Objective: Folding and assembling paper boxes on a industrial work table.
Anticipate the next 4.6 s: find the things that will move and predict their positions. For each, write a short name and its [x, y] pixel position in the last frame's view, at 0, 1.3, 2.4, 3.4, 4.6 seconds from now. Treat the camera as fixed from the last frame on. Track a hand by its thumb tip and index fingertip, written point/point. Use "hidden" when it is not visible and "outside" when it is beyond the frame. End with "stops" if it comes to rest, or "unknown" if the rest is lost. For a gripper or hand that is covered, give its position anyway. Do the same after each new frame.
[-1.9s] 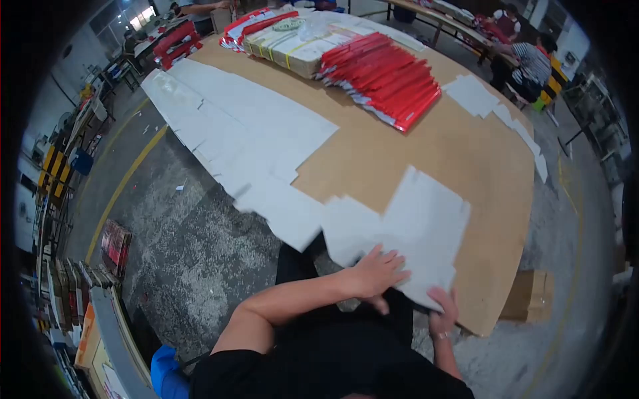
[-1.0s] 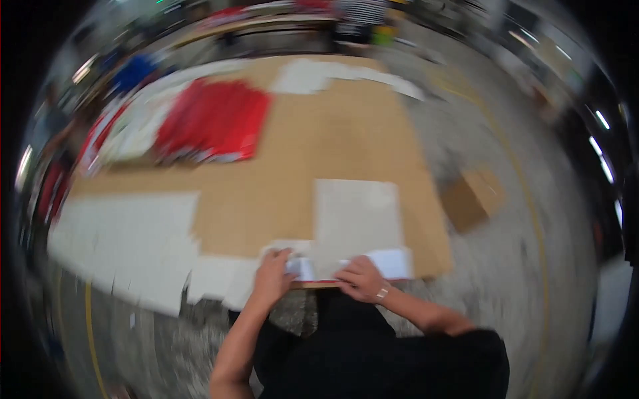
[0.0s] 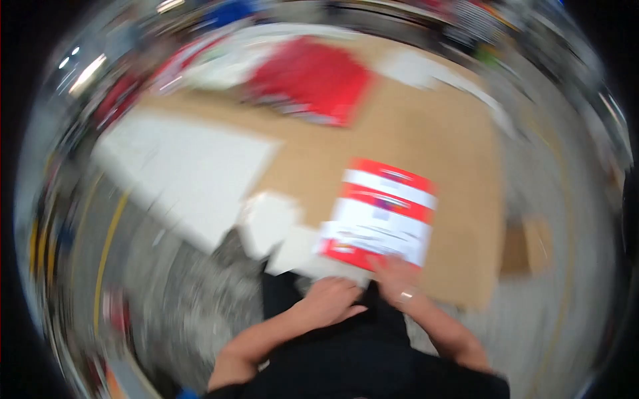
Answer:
red and white paper box blank: [367, 227] [392, 233] [405, 235] [404, 194] [362, 104]
left hand: [359, 315]/[356, 296] [321, 261]/[324, 249] [349, 259]/[357, 236] [339, 211]/[331, 190] [321, 211]/[320, 192]
right hand: [380, 278]/[372, 259] [392, 269]/[386, 248] [379, 277]/[364, 265] [420, 237]/[416, 221] [356, 92]/[369, 109]

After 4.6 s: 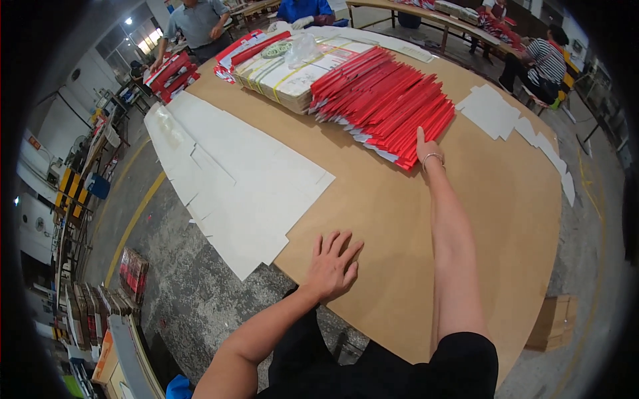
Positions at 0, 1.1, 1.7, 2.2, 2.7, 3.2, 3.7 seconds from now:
red and white paper box blank: [260, 195] [244, 193] [394, 304] [415, 318] [409, 326] [447, 352] [402, 291]
left hand: [357, 264]/[361, 243] [260, 268]/[249, 243] [387, 373]/[400, 358] [397, 344]/[405, 334] [386, 337]/[410, 326] [408, 369]/[429, 351] [344, 334]/[349, 299]
right hand: [423, 128]/[434, 148] [451, 305]/[446, 304] [410, 361]/[410, 352] [453, 351]/[471, 341] [409, 359]/[410, 354] [441, 363]/[444, 360] [397, 331]/[399, 304]

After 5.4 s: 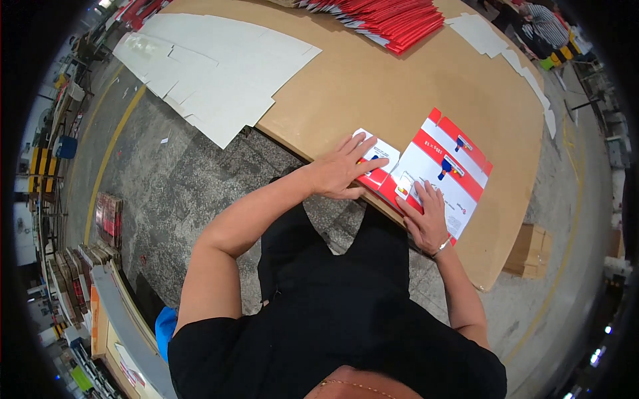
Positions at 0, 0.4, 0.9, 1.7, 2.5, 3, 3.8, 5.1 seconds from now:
red and white paper box blank: [434, 178] [434, 179] [436, 172] [442, 60] hidden hidden hidden hidden
red and white paper box blank: [230, 75] [230, 75] [230, 75] [230, 75] [230, 75] [228, 69] [400, 188] [437, 217]
left hand: [365, 183]/[384, 160] [372, 182]/[386, 161] [379, 161]/[387, 139] [344, 136]/[346, 114] [343, 135]/[345, 113] [244, 141]/[239, 113] [371, 227]/[390, 212] [399, 253]/[428, 226]
right hand: [407, 219]/[398, 200] [404, 220]/[395, 201] [419, 214]/[413, 192] [439, 62]/[453, 59] [394, 96]/[392, 85] [418, 195]/[410, 192] [436, 263]/[441, 251] [434, 244]/[431, 243]

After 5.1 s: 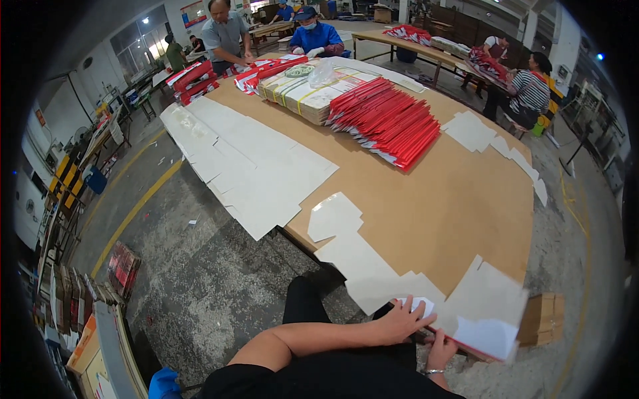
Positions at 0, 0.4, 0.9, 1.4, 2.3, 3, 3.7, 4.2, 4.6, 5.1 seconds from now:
red and white paper box blank: [439, 304] [414, 266] [434, 275] [436, 277] [437, 275] [439, 275] [453, 204] [421, 161] [429, 155] hidden
left hand: [408, 340]/[432, 313] [369, 324]/[368, 299] [361, 285]/[368, 283] [357, 280]/[366, 269] [382, 284]/[398, 266] [394, 273]/[406, 258] [357, 243]/[361, 223] [354, 245]/[357, 225] [359, 243]/[363, 224] [352, 246]/[345, 220]
right hand: [438, 329]/[436, 328] [411, 311]/[408, 292] [425, 315]/[428, 297] [411, 309]/[419, 286] [407, 311]/[398, 295] [405, 308]/[403, 287] [477, 225]/[484, 206] [421, 167]/[424, 168] [410, 186]/[414, 175] [389, 304]/[390, 287]

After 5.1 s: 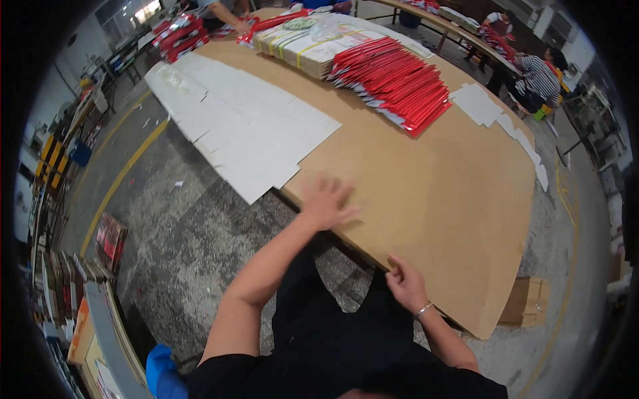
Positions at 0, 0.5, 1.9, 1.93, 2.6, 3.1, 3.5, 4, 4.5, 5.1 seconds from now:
red and white paper box blank: [265, 135] [261, 131] [415, 257] [414, 258] [433, 273] [412, 238] [434, 249] [431, 250] [435, 249] [439, 246]
left hand: [356, 211]/[349, 182] [269, 192]/[268, 175] [381, 261]/[403, 250] [385, 257]/[406, 242] [410, 306]/[436, 283] [350, 260]/[364, 226] [375, 249]/[381, 247] [343, 237]/[349, 228] [372, 225]/[379, 199] [388, 245]/[399, 229]
right hand: [392, 275]/[393, 258] [419, 283]/[426, 259] [413, 295]/[414, 283] [413, 296]/[413, 284] [442, 292]/[451, 284] [401, 271]/[406, 244] [427, 283]/[434, 261] [419, 281]/[426, 260] [418, 285]/[420, 262] [411, 281]/[406, 265]

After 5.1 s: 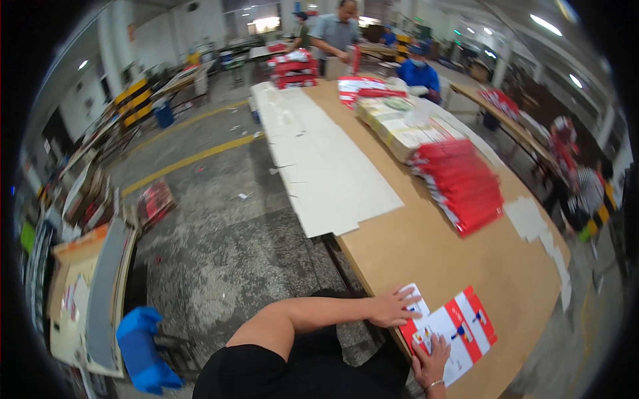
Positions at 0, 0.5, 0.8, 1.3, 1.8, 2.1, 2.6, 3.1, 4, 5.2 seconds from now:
red and white paper box blank: [449, 334] [447, 320] [450, 326] [449, 338] [485, 327] [479, 316] [480, 238] [490, 228] hidden hidden
stack of flat white box blanks: [324, 168] [324, 168] [324, 168] [324, 168] [324, 168] [324, 168] [324, 168] [324, 168] [325, 185] [364, 239]
left hand: [405, 322]/[420, 312] [421, 329]/[433, 315] [426, 326]/[439, 314] [429, 322]/[435, 304] [403, 278]/[410, 262] [402, 276]/[410, 261] [403, 280]/[411, 265] [401, 279]/[406, 263] [302, 191]/[302, 195] [345, 251]/[346, 243]
right hand: [413, 360]/[414, 345] [424, 353]/[431, 337] [426, 353]/[433, 336] [415, 362]/[425, 344] [492, 359]/[505, 353] [503, 342]/[506, 334] [485, 235]/[491, 239] [467, 234]/[461, 232] [407, 284]/[410, 265] [358, 322]/[351, 293]

